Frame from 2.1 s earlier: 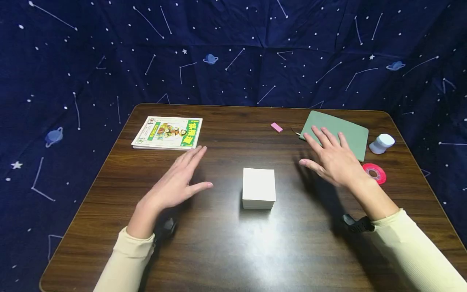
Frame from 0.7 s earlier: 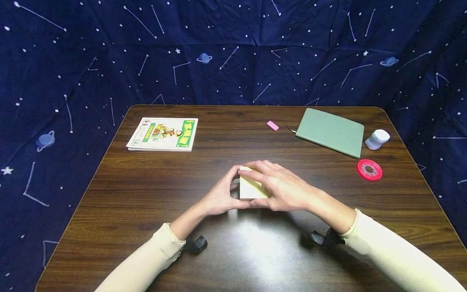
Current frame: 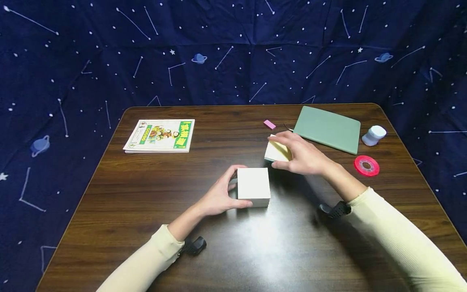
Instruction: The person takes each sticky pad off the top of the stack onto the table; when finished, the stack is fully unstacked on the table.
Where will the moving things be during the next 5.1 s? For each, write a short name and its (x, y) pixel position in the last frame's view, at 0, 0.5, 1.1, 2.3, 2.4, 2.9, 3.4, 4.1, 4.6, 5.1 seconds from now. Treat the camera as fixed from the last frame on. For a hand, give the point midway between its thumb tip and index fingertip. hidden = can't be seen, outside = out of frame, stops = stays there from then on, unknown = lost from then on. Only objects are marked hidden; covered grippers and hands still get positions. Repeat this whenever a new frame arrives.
pale green sticky pad: (253, 183) (253, 183) (253, 183) (250, 185) (249, 185) (252, 182) (291, 156) (316, 163) stops
right hand: (260, 152) (269, 155) (268, 154) (230, 187) (231, 187) (233, 184) (274, 156) (301, 164) (301, 164) (278, 160)

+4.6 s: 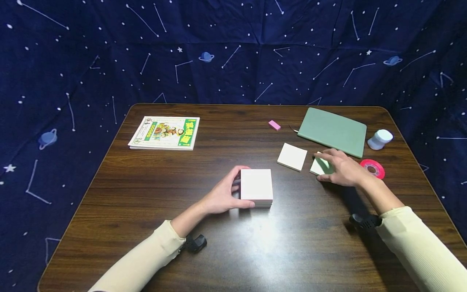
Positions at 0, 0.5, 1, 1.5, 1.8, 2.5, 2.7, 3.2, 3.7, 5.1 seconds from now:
pink sticky pad: (256, 184) (256, 184) (256, 184) (256, 185) (259, 184) (271, 145) (268, 143) (264, 146) stops
pink sticky pad: hidden hidden hidden hidden hidden (257, 186) (257, 186) (257, 186) (257, 186) (275, 182)
right hand: (305, 165) (283, 161) (237, 184) (237, 188) (240, 187) (253, 148) (252, 146) (247, 149) (248, 147) (258, 184)

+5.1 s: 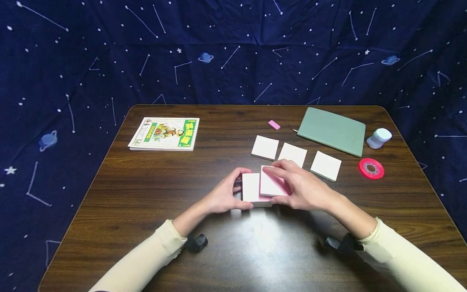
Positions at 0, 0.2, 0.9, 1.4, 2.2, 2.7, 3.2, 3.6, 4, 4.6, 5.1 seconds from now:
pink sticky pad: (276, 181) (314, 178) (353, 188) stops
pink sticky pad: (255, 187) (255, 187) (255, 187) (255, 187) (255, 187) (257, 188) (275, 185) (316, 189) (320, 193) (324, 192) (324, 192)
right hand: (259, 184) (294, 179) (334, 188) (334, 184) (248, 185) (237, 190) (255, 188) (292, 189) (297, 194) (290, 188) (245, 192)

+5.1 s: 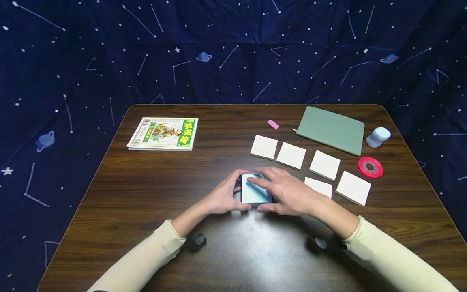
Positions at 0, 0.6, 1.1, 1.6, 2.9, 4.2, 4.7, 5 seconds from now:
light blue sticky pad: (256, 188) (256, 188) (269, 182) (289, 178) (283, 180) stops
yellow sticky pad: hidden hidden (255, 190) (255, 190) (255, 190) (371, 187) (389, 193) (390, 193)
right hand: (244, 192) (238, 192) (251, 183) (271, 179) (252, 181) (351, 184) (371, 190) (371, 188)

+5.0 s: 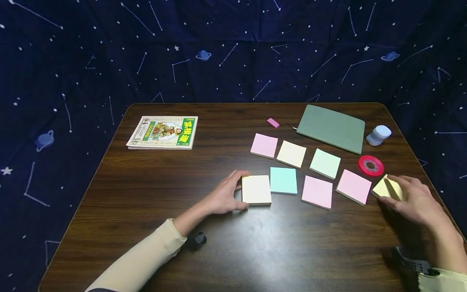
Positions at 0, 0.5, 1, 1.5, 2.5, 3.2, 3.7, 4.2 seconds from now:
pale yellow sticky pad: (256, 189) (256, 189) (256, 189) (256, 189) (354, 213) stops
right hand: (371, 186) (301, 177) (245, 192) (241, 193) (333, 214) (334, 221) (319, 206) (253, 194)

